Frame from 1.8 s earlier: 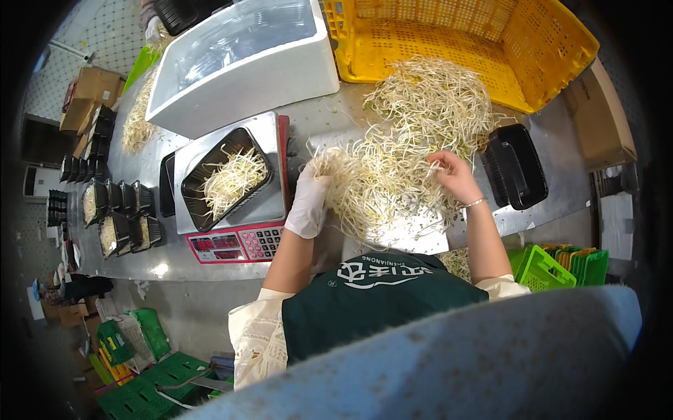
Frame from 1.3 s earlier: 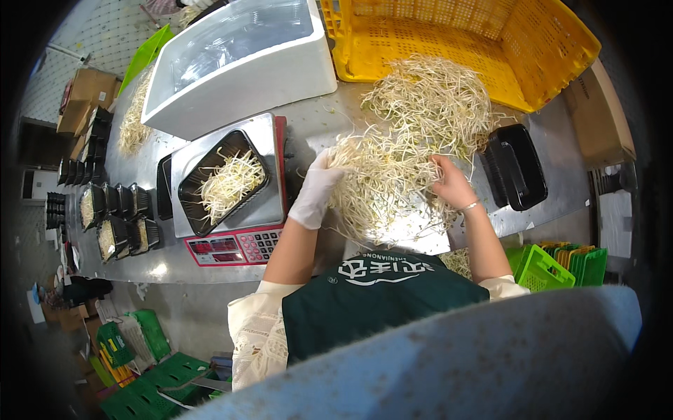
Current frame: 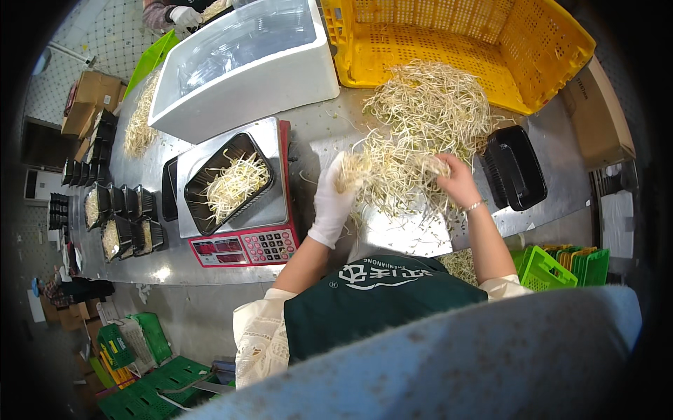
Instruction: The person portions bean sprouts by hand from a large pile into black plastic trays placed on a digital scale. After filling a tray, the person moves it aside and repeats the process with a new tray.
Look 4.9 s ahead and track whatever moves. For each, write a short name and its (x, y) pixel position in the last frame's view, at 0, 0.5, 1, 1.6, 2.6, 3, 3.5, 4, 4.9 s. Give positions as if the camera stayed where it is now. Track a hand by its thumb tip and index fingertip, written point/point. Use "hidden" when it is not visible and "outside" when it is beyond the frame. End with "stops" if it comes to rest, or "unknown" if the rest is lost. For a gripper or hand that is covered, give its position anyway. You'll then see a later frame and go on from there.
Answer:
black plastic tray of bean sprouts: (229, 183) (229, 183) (229, 183) (229, 183) (226, 186) (381, 202) (253, 174) (237, 184) (237, 184)
handful of bean sprouts: (391, 173) (382, 174) (385, 202) (384, 202) (457, 162) (367, 190) (253, 174) (238, 183) (238, 183)
left hand: (361, 182)/(343, 157) (377, 173)/(374, 151) (367, 208)/(375, 169) (357, 230)/(363, 199) (204, 228)/(191, 211) (338, 224)/(338, 180) (213, 229)/(200, 196) (242, 263)/(227, 239) (396, 205)/(380, 173)
right hand: (435, 178)/(432, 157) (377, 155)/(376, 139) (402, 231)/(391, 184) (402, 217)/(401, 175) (472, 184)/(447, 151) (382, 224)/(373, 176) (359, 204)/(359, 202) (391, 212)/(390, 210) (460, 199)/(470, 182)

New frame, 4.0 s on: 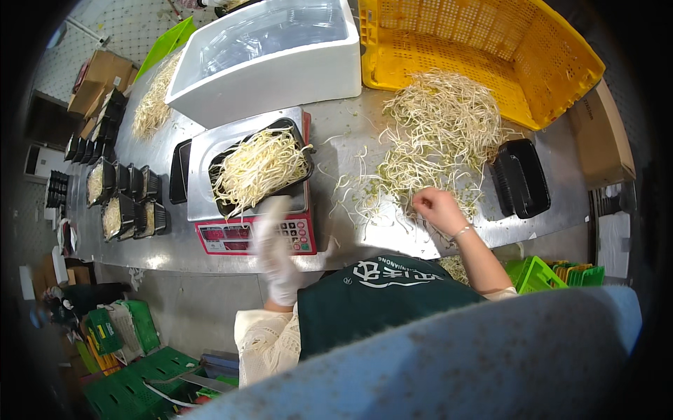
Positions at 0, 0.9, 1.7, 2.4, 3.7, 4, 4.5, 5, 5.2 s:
stack of black plastic trays: (522, 178) (522, 178) (522, 178) (522, 178) (522, 178) (522, 178) (522, 178) (551, 199) (543, 194)
pile of bean sprouts: (440, 131) (440, 131) (461, 107) (458, 115) (447, 150) (447, 150) (442, 146) (462, 163) (466, 172)
left hand: (277, 232)/(266, 206) (419, 199)/(407, 168) (450, 88)/(440, 80) (437, 58)/(431, 46) (382, 145)/(377, 129) (363, 118)/(346, 105) (399, 108)/(391, 96) (441, 147)/(444, 128) (431, 157)/(440, 141)
right hand: (415, 204)/(414, 202) (474, 200)/(484, 185) (474, 99)/(480, 99) (461, 70)/(458, 67) (545, 16)/(546, 6) (513, 40)/(519, 25) (437, 104)/(438, 104) (529, 187)/(550, 175) (526, 199)/(533, 191)

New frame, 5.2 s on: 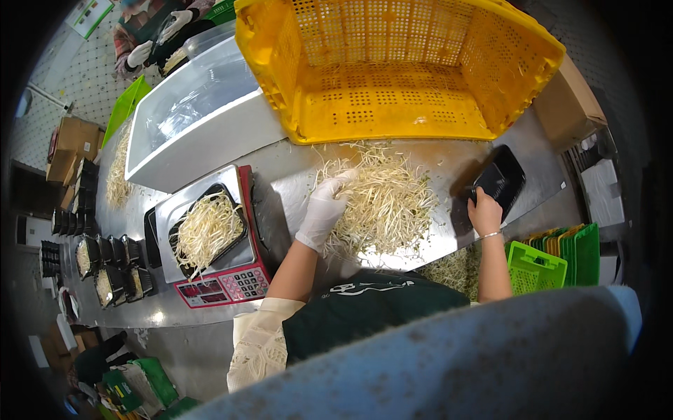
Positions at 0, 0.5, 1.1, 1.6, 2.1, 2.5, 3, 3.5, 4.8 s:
stack of black plastic trays: (497, 184) (474, 164) stops
pile of bean sprouts: (379, 204) (366, 206) (366, 196) (351, 193) (348, 206) (348, 198) (348, 198) (348, 198) (381, 171)
handful of bean sprouts: hidden hidden hidden hidden hidden (329, 232) (330, 235) (339, 230) (478, 166)
left hand: (345, 193)/(351, 174) (353, 217)/(342, 173) (349, 227)/(344, 199) (306, 221)/(308, 210) (298, 237)/(287, 225) (304, 258)/(289, 231) (306, 248)/(307, 217) (305, 262)/(308, 241) (376, 175)/(350, 134)
right hand: (471, 201)/(478, 190) (369, 217)/(371, 189) (382, 232)/(381, 202) (366, 215)/(364, 195) (342, 241)/(346, 211) (347, 236)/(341, 210) (332, 264)/(325, 231) (347, 247)/(341, 218) (423, 161)/(424, 124)

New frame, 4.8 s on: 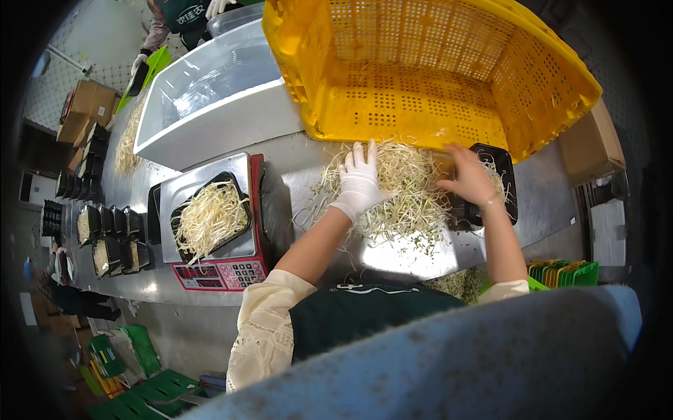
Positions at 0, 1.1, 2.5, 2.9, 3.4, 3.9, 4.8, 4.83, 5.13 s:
pile of bean sprouts: (397, 189) (375, 215) (361, 221) (361, 220) (351, 224) (354, 227) (357, 222) (358, 221) (372, 208)
left hand: (391, 191)/(370, 144) (343, 264)/(343, 233) (318, 238)/(301, 210) (332, 239)/(334, 214) (298, 245)/(280, 225) (298, 243)/(305, 229) (298, 233)/(298, 219) (302, 231)/(299, 215) (346, 243)/(349, 219)
right hand: (442, 184)/(449, 145) (377, 274)/(371, 247) (410, 233)/(418, 208) (395, 236)/(397, 222) (375, 230)/(377, 226) (436, 268)/(441, 255) (411, 220)/(409, 211) (413, 218)/(412, 208) (362, 265)/(363, 244)

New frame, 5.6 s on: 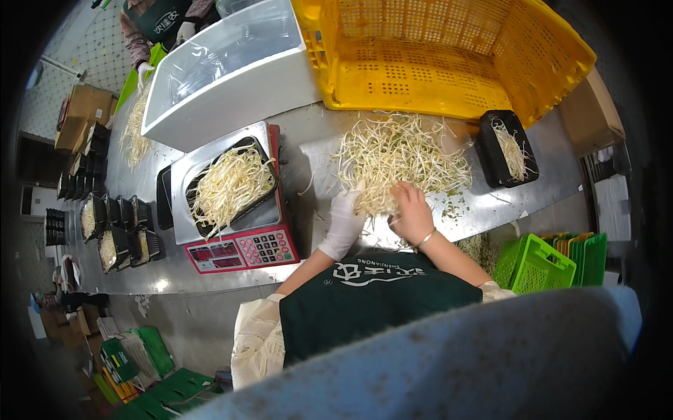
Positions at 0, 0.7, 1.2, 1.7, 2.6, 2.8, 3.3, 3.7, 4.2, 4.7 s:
pile of bean sprouts: (402, 157) (402, 157) (402, 157) (402, 157) (402, 157) (402, 157) (417, 160) (397, 159) (390, 159) (393, 165)
handful of bean sprouts: (376, 199) (371, 205) (395, 191) (383, 208) (492, 142) (518, 123) (511, 144) stops
left hand: (367, 212)/(361, 185) (358, 236)/(354, 192) (359, 197)/(370, 171) (356, 233)/(353, 201) (357, 233)/(337, 203) (355, 235)/(336, 207) (392, 170)/(375, 133) (363, 159)/(359, 142) (362, 122)/(348, 106) (338, 160)/(326, 142)
right hand: (395, 218)/(396, 188) (373, 230)/(382, 189) (427, 206)/(417, 173) (397, 219)/(404, 174) (515, 150)/(493, 124) (525, 135)/(523, 115) (452, 174)/(469, 151) (429, 135)/(439, 120) (495, 189)/(496, 175) (440, 126)/(450, 115)

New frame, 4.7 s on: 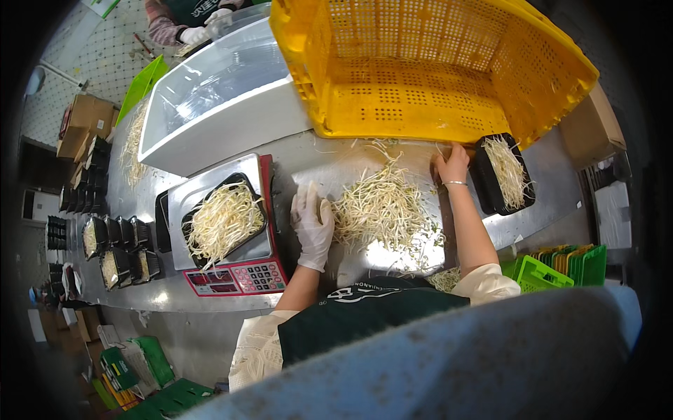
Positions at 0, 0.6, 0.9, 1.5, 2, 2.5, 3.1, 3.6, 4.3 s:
pile of bean sprouts: (381, 208) (366, 209) (372, 210) (383, 223) (377, 219) (380, 231) (377, 229) (380, 220) (370, 239)
left hand: (326, 203)/(313, 186) (340, 160)/(329, 142) (354, 196)/(350, 183) (361, 232)/(358, 207) (368, 230)/(364, 202) (366, 207)/(356, 185) (343, 246)/(343, 227) (364, 240)/(367, 215) (336, 244)/(329, 227)
right hand: (433, 160)/(443, 148) (356, 180)/(353, 163) (349, 164)/(346, 147) (412, 223)/(403, 206) (396, 232)/(398, 208) (389, 198)/(394, 174) (374, 171)/(370, 165) (398, 244)/(394, 225) (400, 238)/(398, 216)

